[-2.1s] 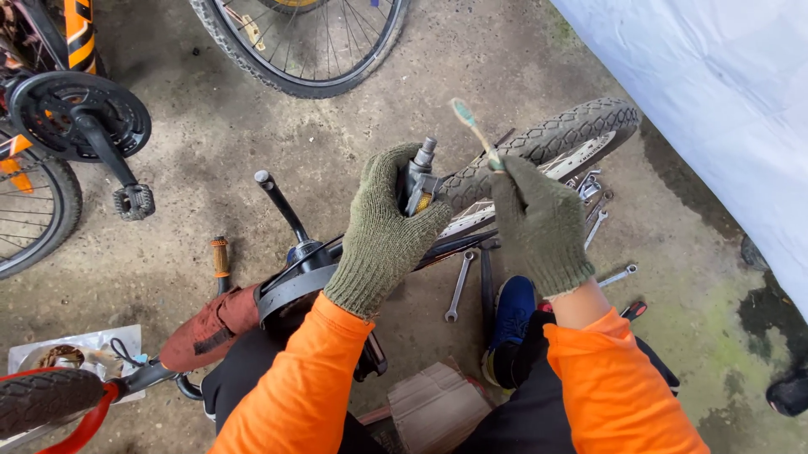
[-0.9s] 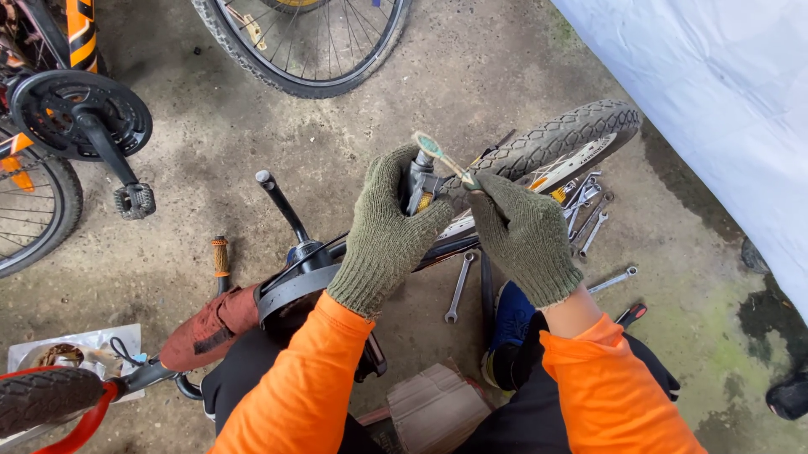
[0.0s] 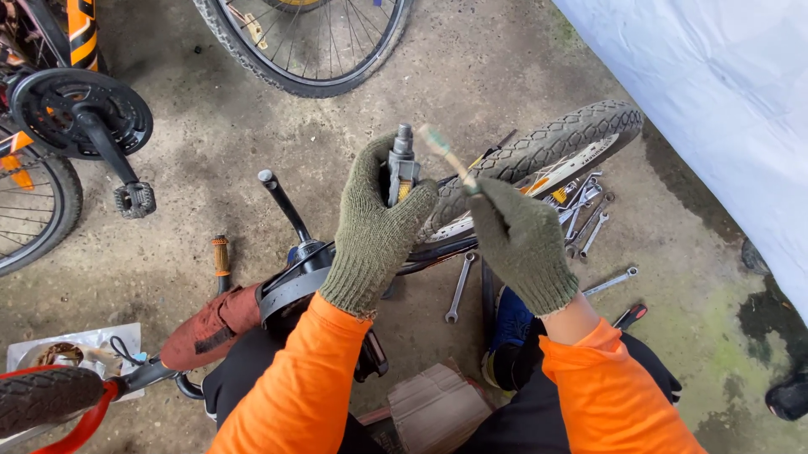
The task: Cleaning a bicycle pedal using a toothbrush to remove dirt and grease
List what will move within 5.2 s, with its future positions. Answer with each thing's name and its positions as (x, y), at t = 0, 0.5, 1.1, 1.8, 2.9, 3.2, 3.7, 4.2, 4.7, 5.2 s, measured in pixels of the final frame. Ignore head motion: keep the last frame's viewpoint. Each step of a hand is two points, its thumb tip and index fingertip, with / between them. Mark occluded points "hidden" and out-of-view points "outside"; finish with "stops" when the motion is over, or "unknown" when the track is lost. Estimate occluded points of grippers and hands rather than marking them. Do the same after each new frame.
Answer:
grey metal bicycle pedal: (401, 170) (412, 178) (413, 181) (417, 184) (395, 170) (391, 169) (403, 172) (411, 173) (406, 173) (394, 170)
worn green and white toothbrush: (454, 161) (442, 164) (439, 161) (438, 164) (437, 168) (436, 166) (443, 160) (438, 158) (440, 156) (436, 164)
left hand: (443, 184)/(403, 135) (446, 204)/(423, 144) (443, 205)/(416, 149) (459, 201)/(424, 149) (446, 183)/(394, 129) (439, 177)/(396, 131) (436, 176)/(398, 130) (433, 193)/(415, 139) (440, 178)/(405, 133) (427, 171)/(396, 129)
right hand: (472, 197)/(465, 182) (455, 206)/(456, 185) (455, 209)/(457, 187) (455, 214)/(453, 192) (448, 226)/(444, 211) (435, 225)/(434, 207) (441, 224)/(440, 205) (444, 216)/(437, 203) (448, 214)/(441, 200) (444, 221)/(440, 210)

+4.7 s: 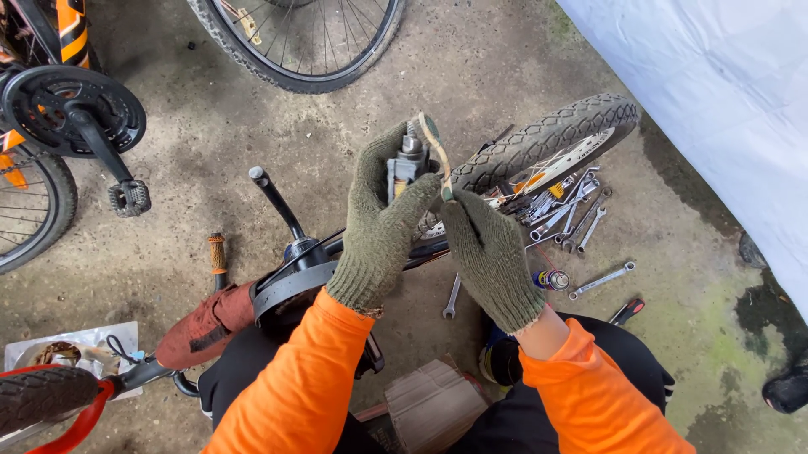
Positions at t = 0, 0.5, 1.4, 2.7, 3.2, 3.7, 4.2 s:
grey metal bicycle pedal: (407, 169) (395, 166) (411, 172) (398, 175) (371, 158) (357, 164) (337, 154)
worn green and white toothbrush: (441, 153) (436, 160) (445, 155) (428, 167) (403, 191) (403, 185) (400, 194)
left hand: (441, 174)/(406, 129) (427, 168)/(397, 125) (441, 174)/(412, 132) (367, 150)/(397, 120) (342, 120)/(339, 113) (290, 137)/(346, 117) (280, 138)/(322, 112)
right hand: (448, 211)/(442, 196) (444, 218)/(440, 207) (446, 223)/(440, 238) (428, 227)/(423, 223) (418, 244)/(417, 242) (415, 243)/(407, 240) (412, 253)/(405, 249)

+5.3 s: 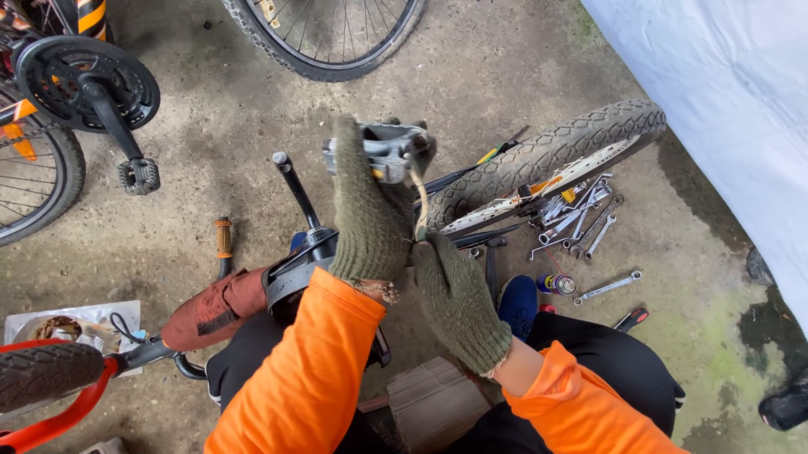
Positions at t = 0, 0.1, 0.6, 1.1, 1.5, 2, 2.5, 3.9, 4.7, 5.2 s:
grey metal bicycle pedal: (381, 153) (390, 155) (390, 152) (379, 156) (391, 159) (393, 157) (393, 153) (420, 157) (405, 150) (402, 152)
worn green and white toothbrush: (422, 193) (431, 183) (430, 184) (433, 169) (445, 176) (440, 172) (440, 166) (444, 167) (450, 160) (434, 166)
left hand: (333, 123)/(368, 127) (360, 131)/(403, 129) (361, 130)/(396, 123) (355, 135)/(382, 127) (389, 125)/(387, 117) (396, 122)/(359, 109) (391, 144)/(378, 100) (424, 132)/(404, 104) (390, 109)/(381, 96) (384, 120)/(373, 107)
right hand: (421, 252)/(412, 245) (424, 246)/(415, 248) (431, 235)/(428, 238) (431, 229)/(428, 227) (432, 236)/(428, 231) (429, 234)/(422, 238) (435, 232)/(429, 234) (446, 234)/(431, 231) (451, 219)/(448, 224) (436, 235)/(452, 209)

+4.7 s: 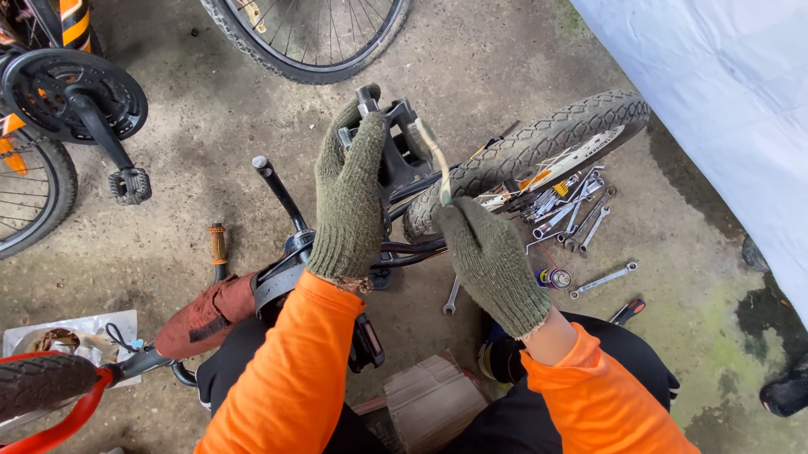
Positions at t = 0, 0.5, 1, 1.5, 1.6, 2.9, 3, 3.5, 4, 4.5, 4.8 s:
grey metal bicycle pedal: (393, 149) (390, 151) (379, 139) (388, 149) (378, 141) (430, 205) (430, 203) (427, 199) stops
worn green and white toothbrush: (439, 158) (424, 164) (467, 144) (448, 159) (441, 167) (461, 152) (463, 150) (459, 147) (458, 147) stops
left hand: (375, 108)/(368, 96) (370, 119)/(359, 107) (363, 109)/(383, 92) (356, 111)/(361, 103) (339, 110)/(359, 91) (424, 170)/(432, 147) (423, 169)/(435, 141) (423, 167)/(432, 135) (411, 156)/(424, 126) stops
right hand: (442, 217)/(441, 222) (428, 233)/(444, 207) (461, 206)/(461, 196) (468, 225)/(448, 222) (441, 234)/(427, 242) (475, 204)/(467, 187) (476, 204)/(467, 193) (478, 205)/(471, 194) (477, 210)/(470, 197) (477, 210)/(466, 198) (475, 207)/(461, 193)

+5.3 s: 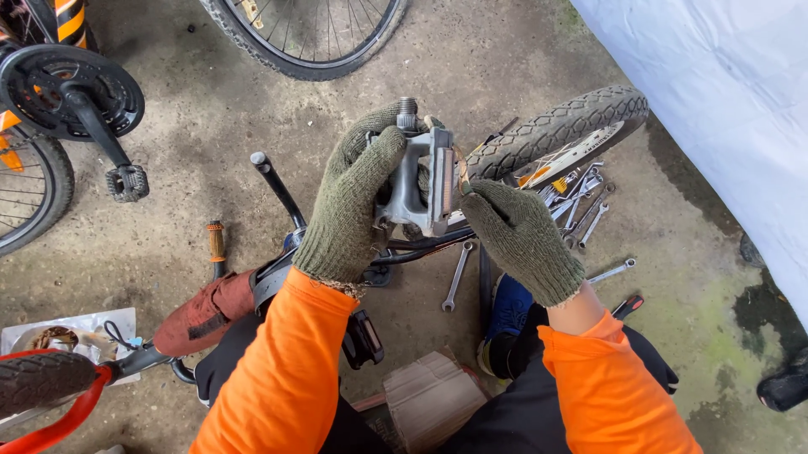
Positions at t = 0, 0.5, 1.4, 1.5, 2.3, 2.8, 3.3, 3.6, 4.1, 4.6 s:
grey metal bicycle pedal: (414, 177) (426, 191) (413, 184) (409, 184) (425, 193) (422, 192) (423, 189) (420, 184) (427, 192) (433, 201)
worn green and white toothbrush: (456, 150) (451, 139) (459, 151) (458, 153) (452, 140) (448, 140) (452, 136) (447, 132) (455, 139) (466, 144)
left hand: (392, 143)/(410, 114) (413, 156)/(425, 120) (397, 149)/(407, 117) (396, 150)/(403, 113) (413, 158)/(423, 121) (413, 158)/(421, 123) (414, 160)/(420, 120) (407, 154)/(412, 116) (417, 159)/(424, 124) (426, 169)/(432, 134)
right hand: (468, 202)/(455, 190) (467, 206)/(455, 201) (473, 204)/(461, 193) (470, 204)/(461, 196) (466, 206)/(454, 211) (465, 209)/(452, 197) (468, 206)/(452, 200) (469, 205)/(455, 196) (468, 206)/(456, 199) (469, 202)/(464, 199)

